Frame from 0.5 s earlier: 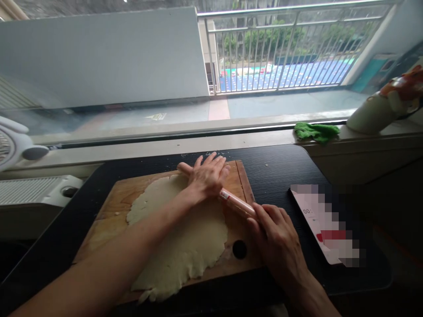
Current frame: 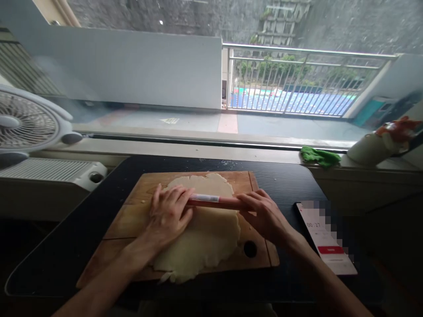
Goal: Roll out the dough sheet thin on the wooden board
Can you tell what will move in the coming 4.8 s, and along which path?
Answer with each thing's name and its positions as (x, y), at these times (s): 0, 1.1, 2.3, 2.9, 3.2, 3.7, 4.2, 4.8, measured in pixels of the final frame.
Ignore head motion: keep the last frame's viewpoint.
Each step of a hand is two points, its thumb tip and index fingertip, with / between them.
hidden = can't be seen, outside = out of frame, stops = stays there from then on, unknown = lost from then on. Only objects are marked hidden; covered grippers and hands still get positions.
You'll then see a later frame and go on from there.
wooden rolling pin with red and white label: (209, 201) (192, 241) (190, 249) (190, 251) (192, 251) (198, 256) (196, 250) (187, 238)
left hand: (199, 205)/(204, 188) (171, 264)/(180, 239) (149, 273)/(161, 249) (152, 275)/(163, 252) (156, 273)/(166, 251) (159, 275)/(172, 254) (155, 270)/(169, 249) (152, 255)/(159, 235)
right hand: (248, 216)/(240, 203) (200, 203)/(200, 187) (213, 216)/(213, 198) (213, 218)/(213, 198) (222, 225)/(221, 204) (235, 251)/(232, 221) (225, 237)/(222, 211) (209, 190)/(206, 178)

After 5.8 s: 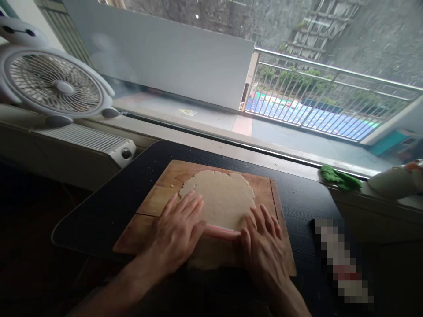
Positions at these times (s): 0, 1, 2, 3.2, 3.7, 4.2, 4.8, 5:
wooden rolling pin with red and white label: (217, 232) (220, 220) (214, 231) (201, 234) stops
pale dough sheet: (217, 217) (217, 217) (216, 211) (219, 209) stops
left hand: (202, 222)/(206, 202) (205, 208)/(210, 194) (197, 181)/(196, 183) (202, 172)/(196, 175) (207, 171)/(203, 174) (206, 167)/(204, 167) (207, 169)/(206, 171) (204, 169)/(201, 168)
right hand: (246, 229)/(245, 212) (244, 197)/(244, 196) (240, 180)/(242, 187) (240, 220)/(242, 232) stops

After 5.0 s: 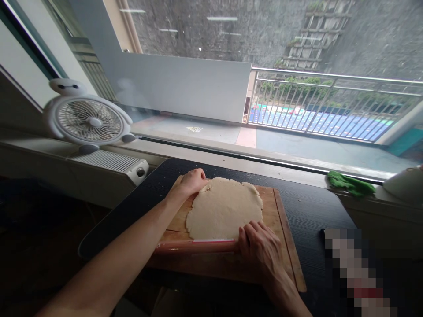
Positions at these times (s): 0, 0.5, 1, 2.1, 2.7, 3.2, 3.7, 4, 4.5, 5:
wooden rolling pin with red and white label: (206, 245) (206, 245) (216, 245) (197, 199) (196, 188) (205, 206) (230, 208) (236, 204) (234, 208) (230, 212)
right hand: (244, 230)/(246, 243) (244, 231)/(246, 242) (244, 230)/(246, 241) (214, 188)/(217, 180) (211, 177)/(217, 173) (227, 217)/(221, 210) (246, 227)/(240, 210) (249, 217)/(246, 206) (252, 227)/(248, 210) (254, 232)/(246, 215)

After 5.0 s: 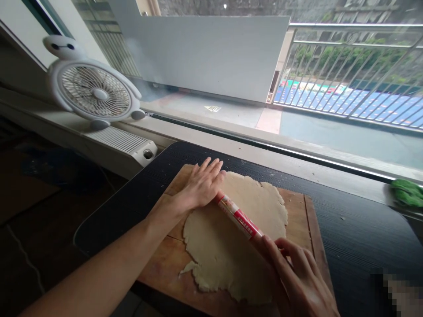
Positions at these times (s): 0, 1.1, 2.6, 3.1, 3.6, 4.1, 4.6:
wooden rolling pin with red and white label: (242, 220) (237, 227) (243, 223) (236, 231) (242, 233) (251, 226) (255, 220)
left hand: (227, 172)/(225, 161) (231, 177)/(236, 164) (230, 177)/(227, 166) (218, 189)/(217, 174) (223, 190)/(221, 175) (233, 185)/(231, 173) (243, 177)/(239, 168)
right hand: (274, 265)/(265, 238) (265, 286)/(254, 255) (286, 285)/(277, 255) (283, 296)/(276, 269) (290, 294)/(283, 268) (302, 286)/(294, 259) (309, 280)/(302, 253)

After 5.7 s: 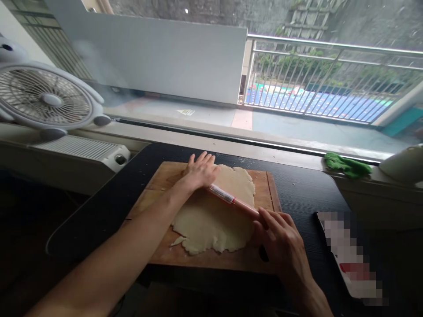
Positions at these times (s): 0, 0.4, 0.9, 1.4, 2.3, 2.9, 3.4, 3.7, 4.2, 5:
wooden rolling pin with red and white label: (229, 198) (212, 219) (204, 212) (195, 215) (187, 201) (182, 206) (187, 219) (176, 200) (178, 214) (204, 194)
left hand: (217, 168)/(214, 159) (188, 199)/(192, 181) (182, 210)/(184, 188) (177, 218)/(183, 203) (167, 213)/(171, 200) (160, 217)/(163, 206) (164, 229)/(168, 215) (154, 215)/(157, 202) (159, 229)/(161, 213) (182, 189)/(187, 187)
right hand: (260, 227)/(257, 209) (249, 245)/(243, 227) (237, 206)/(235, 205) (230, 203)/(229, 183) (205, 163)/(210, 156) (206, 171)/(207, 162) (224, 202)/(221, 183) (193, 159)/(198, 151) (203, 189)/(200, 176) (228, 176)/(230, 166)

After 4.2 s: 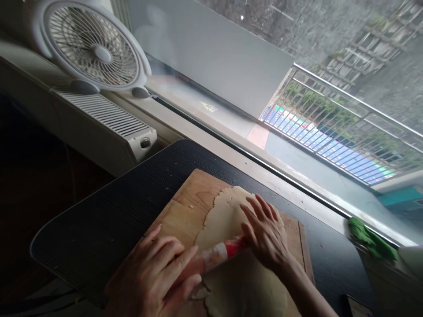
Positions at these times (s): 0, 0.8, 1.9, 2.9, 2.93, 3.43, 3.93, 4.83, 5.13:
wooden rolling pin with red and white label: (215, 255) (244, 234) (248, 271) (222, 231) (221, 227) (241, 211) (255, 207) (236, 193) (218, 190)
left hand: (193, 272)/(200, 250) (232, 227)/(234, 223) (222, 275)/(238, 257) (208, 246)/(217, 228) (207, 241)/(215, 223) (224, 219)/(218, 223) (241, 225)/(233, 230) (215, 220)/(212, 216) (202, 204)/(197, 198)
right hand: (244, 227)/(242, 207) (270, 218)/(271, 203) (276, 259)/(285, 233) (252, 195)/(251, 185) (249, 188)/(249, 179) (300, 260)/(298, 250) (290, 257)/(292, 273) (288, 290)/(278, 273) (287, 288)/(276, 270)

